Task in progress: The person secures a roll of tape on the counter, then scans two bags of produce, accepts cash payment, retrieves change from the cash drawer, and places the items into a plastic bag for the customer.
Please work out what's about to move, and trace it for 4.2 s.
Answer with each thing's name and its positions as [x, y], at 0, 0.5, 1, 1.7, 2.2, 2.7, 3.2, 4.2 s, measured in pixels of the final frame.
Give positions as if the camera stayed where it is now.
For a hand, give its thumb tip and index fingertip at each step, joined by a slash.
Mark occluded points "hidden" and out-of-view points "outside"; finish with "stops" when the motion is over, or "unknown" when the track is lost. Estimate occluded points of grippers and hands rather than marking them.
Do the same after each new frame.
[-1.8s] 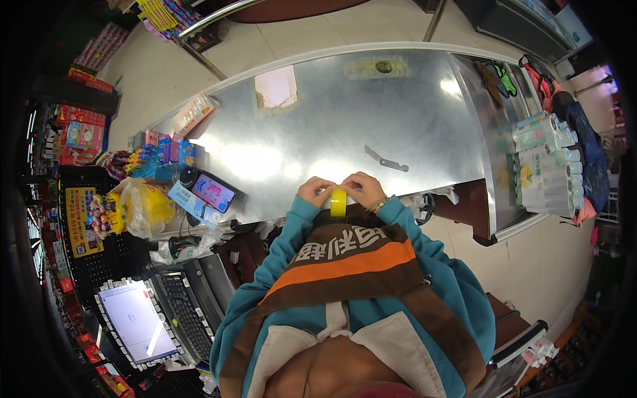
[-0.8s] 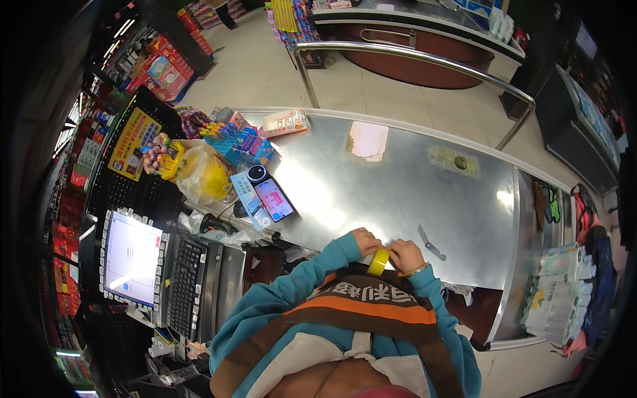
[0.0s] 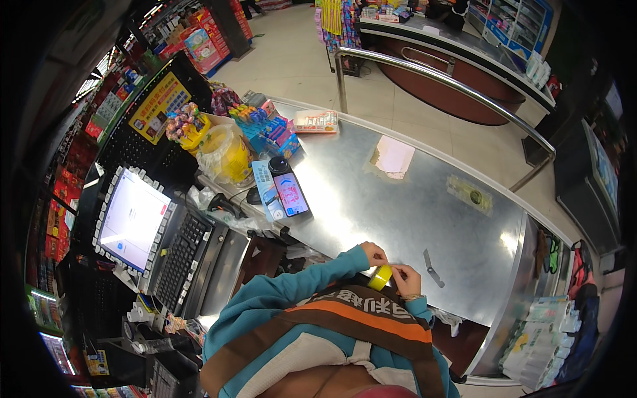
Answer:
yellow tape roll: [380, 278] [379, 277] [381, 277] [384, 276] [389, 272] [389, 271] [389, 271] [398, 259]
left hand: [385, 264]/[386, 261] [384, 265]/[385, 263] [384, 264]/[383, 263] [378, 262]/[379, 261] [381, 260]/[380, 258] [374, 263]/[376, 261] [371, 268]/[372, 265] [380, 268]/[383, 265]
right hand: [393, 270]/[393, 266] [392, 268]/[394, 266] [391, 267]/[393, 268] [392, 267]/[392, 267] [388, 267]/[391, 266] [387, 268]/[390, 266] [386, 283]/[387, 273] [387, 271]/[387, 266]

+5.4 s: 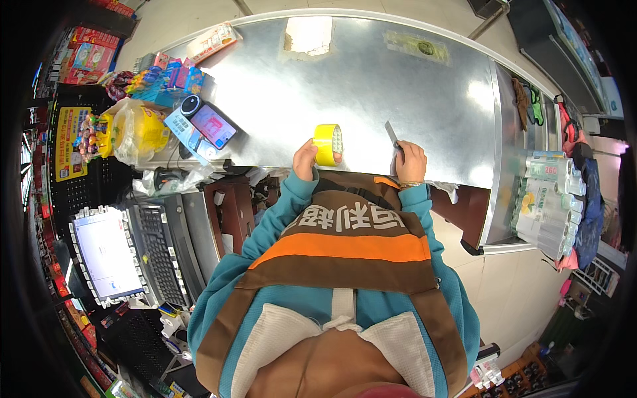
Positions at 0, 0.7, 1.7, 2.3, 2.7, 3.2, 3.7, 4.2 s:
yellow tape roll: [327, 144] [290, 188] [163, 341] [173, 344] [176, 355] stops
grey folding knife: [395, 141] [354, 161] [231, 286] [221, 287] [228, 278] [255, 252] [241, 268] [223, 280]
left hand: [315, 147]/[326, 136] [288, 179]/[294, 176] [159, 338]/[164, 340] [175, 342]/[173, 346] [207, 342]/[193, 326] [248, 271]/[239, 255] [243, 263]/[245, 264] [225, 276]/[237, 277]
right hand: [399, 153]/[401, 139] [362, 172]/[365, 153] [232, 278]/[237, 281] [227, 281]/[223, 276] [225, 262]/[233, 268] [254, 237]/[263, 243] [231, 246]/[241, 254] [223, 263]/[225, 266]

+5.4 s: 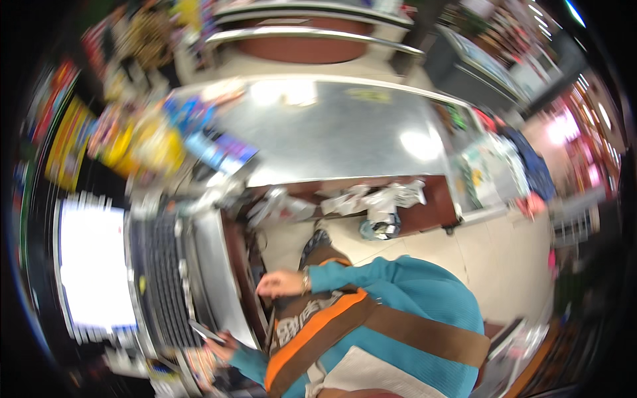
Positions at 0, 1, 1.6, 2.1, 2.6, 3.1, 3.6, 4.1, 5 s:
grey folding knife: [207, 333] [281, 281] hidden hidden hidden hidden hidden hidden hidden
black barcode scanner: [176, 200] [176, 200] [176, 200] [176, 200] [169, 216] [253, 109] [356, 49] [321, 61] [347, 76]
clear bag of small pale round produce: hidden hidden hidden hidden [327, 81] [327, 81] [328, 86] [309, 98] [319, 101]
left hand: [202, 341]/[200, 331] [287, 287]/[293, 299] [299, 289]/[303, 294] [218, 218]/[211, 217] [179, 209]/[178, 221] [278, 143]/[262, 142] [299, 106]/[295, 99] [316, 121]/[319, 106] [338, 114]/[338, 101]
right hand: [260, 291]/[260, 293] [279, 271]/[273, 281] [354, 296]/[347, 291] [359, 243]/[363, 244] [370, 201]/[376, 205] [306, 123]/[306, 103] [355, 56]/[353, 60] [319, 65]/[316, 72] [344, 91]/[354, 80]

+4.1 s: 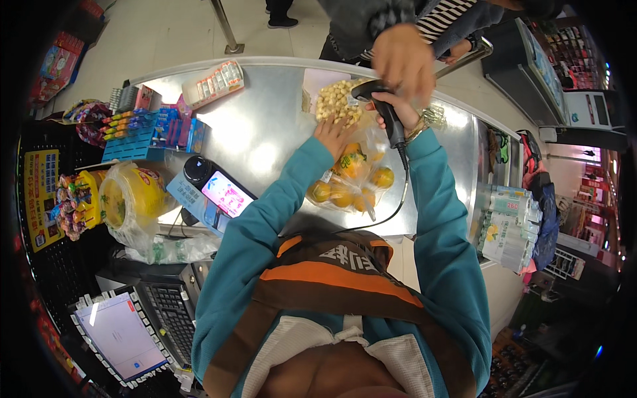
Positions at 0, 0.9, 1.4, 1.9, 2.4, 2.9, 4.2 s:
black barcode scanner: [383, 106] [412, 122] [383, 112] [377, 115] [429, 212] [346, 206] [341, 200]
clear bag of small pale round produce: [342, 105] [357, 108] stops
left hand: [345, 143]/[355, 125] [377, 153]/[383, 130] [371, 176]/[382, 154] [368, 187]/[380, 167] [349, 199]/[352, 184] [349, 209]/[353, 191] [339, 215]/[344, 195]
right hand: [374, 87]/[365, 91] [397, 125]/[415, 102] [372, 110]/[380, 90] [368, 106]/[376, 93] [425, 206]/[431, 182] [339, 215]/[343, 180] [343, 203]/[349, 169]

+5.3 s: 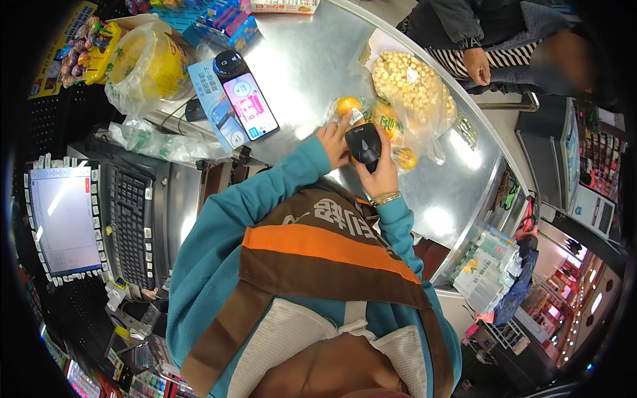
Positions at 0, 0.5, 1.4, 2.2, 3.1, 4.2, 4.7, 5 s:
black barcode scanner: [364, 145] [369, 148] [153, 140] [162, 138] stops
left hand: [346, 158]/[349, 140] [353, 157]/[362, 136] [154, 134]/[158, 128] [133, 235]/[123, 234] [129, 240]/[119, 242] [270, 179]/[267, 174] unknown
right hand: [362, 160]/[381, 126] [362, 156]/[385, 129] [330, 156]/[334, 135] [326, 168]/[326, 149] [326, 162]/[322, 145] [319, 175]/[320, 157] [352, 196]/[352, 187] [364, 194]/[364, 193]

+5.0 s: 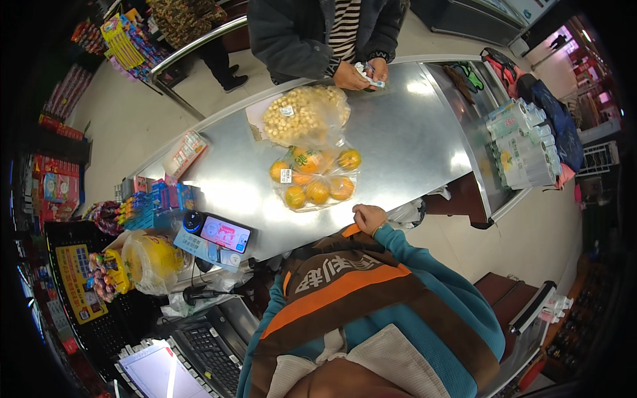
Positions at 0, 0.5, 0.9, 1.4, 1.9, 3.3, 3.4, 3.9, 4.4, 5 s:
blue ten-yuan banknotes: [371, 78] [371, 78] [371, 78] [371, 78] [371, 78] [359, 91] [359, 91] [341, 180] [310, 190] [290, 202]
right hand: [358, 212]/[357, 211] [357, 209]/[357, 208] [357, 207]/[356, 205] [388, 113]/[367, 112] [386, 133]/[370, 127] [362, 82]/[348, 89] [364, 84]/[351, 88] [341, 185]/[335, 176] [323, 175]/[307, 173] [310, 213]/[303, 193]

